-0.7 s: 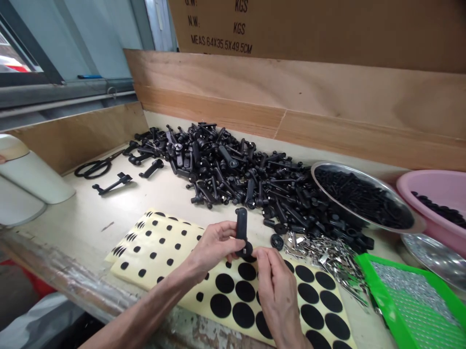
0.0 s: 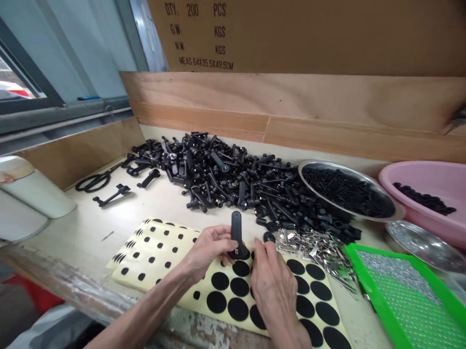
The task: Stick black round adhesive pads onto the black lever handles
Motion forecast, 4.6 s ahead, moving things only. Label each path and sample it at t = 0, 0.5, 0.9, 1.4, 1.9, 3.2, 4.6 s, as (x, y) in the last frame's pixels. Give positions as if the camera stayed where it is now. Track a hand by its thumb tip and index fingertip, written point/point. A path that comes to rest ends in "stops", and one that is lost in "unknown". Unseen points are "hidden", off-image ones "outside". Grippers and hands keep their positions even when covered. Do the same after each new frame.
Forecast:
black lever handle: (237, 235) (223, 233) (226, 229) (226, 232) (228, 233) hidden hidden
black round adhesive pad: (241, 252) (231, 250) (235, 245) (234, 248) (233, 248) hidden hidden
left hand: (241, 243)/(243, 234) (229, 244)/(231, 231) (234, 240)/(233, 228) (232, 242)/(234, 230) (234, 252)/(234, 226) unknown
right hand: (260, 252)/(252, 244) (242, 252)/(239, 260) (234, 250)/(237, 260) (243, 244)/(239, 253) (235, 251)/(237, 246) (248, 259)/(246, 253) (251, 250)/(250, 249)

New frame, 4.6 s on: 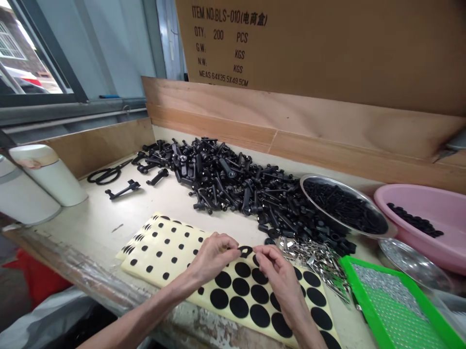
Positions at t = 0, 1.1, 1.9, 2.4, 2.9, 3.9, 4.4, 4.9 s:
black lever handle: (202, 207) (208, 210) (243, 233) (242, 233) (243, 232) (242, 232) (243, 234) (242, 241)
black round adhesive pad: (245, 251) (266, 244) (268, 240) (250, 247) (248, 248) (249, 248) (249, 248) (246, 258)
left hand: (241, 251)/(240, 258) (207, 212)/(209, 208) (245, 234)/(249, 236) (243, 234)/(245, 234) (246, 234)/(246, 233) (249, 240)/(248, 232) (253, 245)/(247, 235) (252, 244)/(251, 240)
right hand: (256, 252)/(255, 251) (274, 251)/(272, 256) (263, 251)/(269, 239) (261, 247)/(259, 261) (259, 248)/(258, 262) (256, 249)/(255, 261) (261, 255)/(254, 252) (255, 248)/(250, 253)

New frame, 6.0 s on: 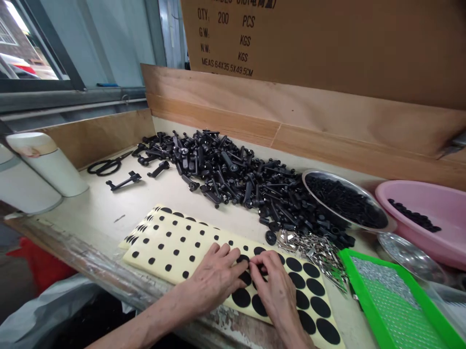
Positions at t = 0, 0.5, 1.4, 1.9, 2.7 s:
black round adhesive pad: (243, 261) (245, 262) (249, 251) (245, 275) (251, 255)
left hand: (244, 283)/(247, 270) (236, 268)/(241, 255) (249, 257)/(251, 250) (247, 250)/(246, 255) (245, 256)/(245, 259)
right hand: (253, 263)/(251, 267) (253, 268)/(255, 276) (258, 263)/(257, 267) (260, 280)/(261, 285) (263, 258)/(262, 249)

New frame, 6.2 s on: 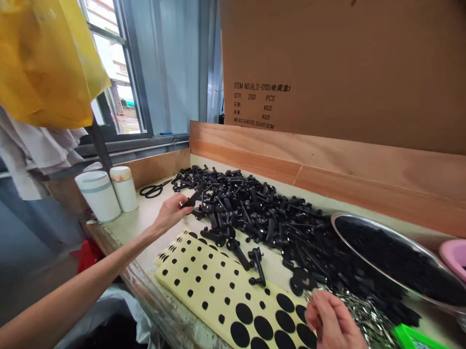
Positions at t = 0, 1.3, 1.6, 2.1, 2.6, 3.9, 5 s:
black lever handle: (191, 201) (255, 251) stops
left hand: (195, 210)/(195, 209) (258, 245)/(260, 255) (259, 246)/(260, 256) (260, 245)/(260, 256) (260, 245)/(262, 256) (261, 247)/(264, 256) (268, 259)/(266, 253)

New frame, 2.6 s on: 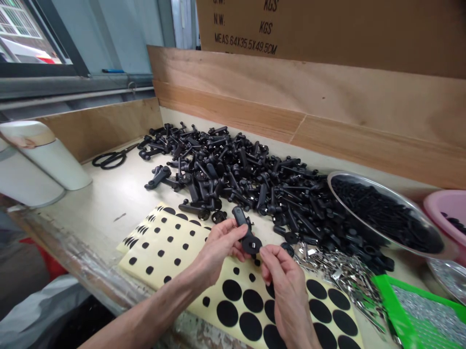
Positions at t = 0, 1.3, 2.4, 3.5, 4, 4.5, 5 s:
black lever handle: (245, 230) (244, 229) (247, 229) (195, 261) hidden hidden hidden
black round adhesive pad: (252, 245) (253, 245) (255, 247) (195, 291) hidden hidden hidden
black round adhesive pad: (232, 290) (232, 290) (232, 290) (232, 290) (232, 290) (231, 296) (241, 283)
left hand: (250, 223)/(251, 234) (250, 224)/(253, 233) (260, 238)/(257, 230) (195, 286)/(207, 250) (218, 338)/(217, 305) (227, 338)/(223, 312) (231, 284)/(230, 295)
right hand: (262, 246)/(261, 259) (263, 245)/(262, 259) (264, 246)/(262, 259) (263, 260)/(253, 264) (238, 297)/(242, 298) (233, 312)/(237, 312) (258, 289)/(258, 265)

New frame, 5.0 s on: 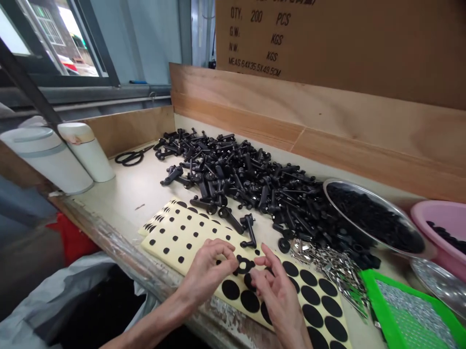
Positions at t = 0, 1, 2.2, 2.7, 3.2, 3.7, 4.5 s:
black lever handle: (250, 231) (262, 237) (249, 224) (250, 224) (252, 227) stops
black round adhesive pad: (245, 265) (284, 244) (267, 237) (260, 240) stops
left hand: (238, 260)/(237, 268) (260, 231)/(263, 236) (257, 218)/(259, 227) (258, 221)/(261, 231) (259, 221)/(262, 233) (260, 222)/(262, 233) (263, 224)/(265, 231)
right hand: (260, 265)/(260, 251) (280, 249)/(301, 219) (280, 235)/(277, 246) (273, 237)/(270, 249) (276, 237)/(274, 249) (270, 236)/(269, 248) (272, 238)/(270, 250)

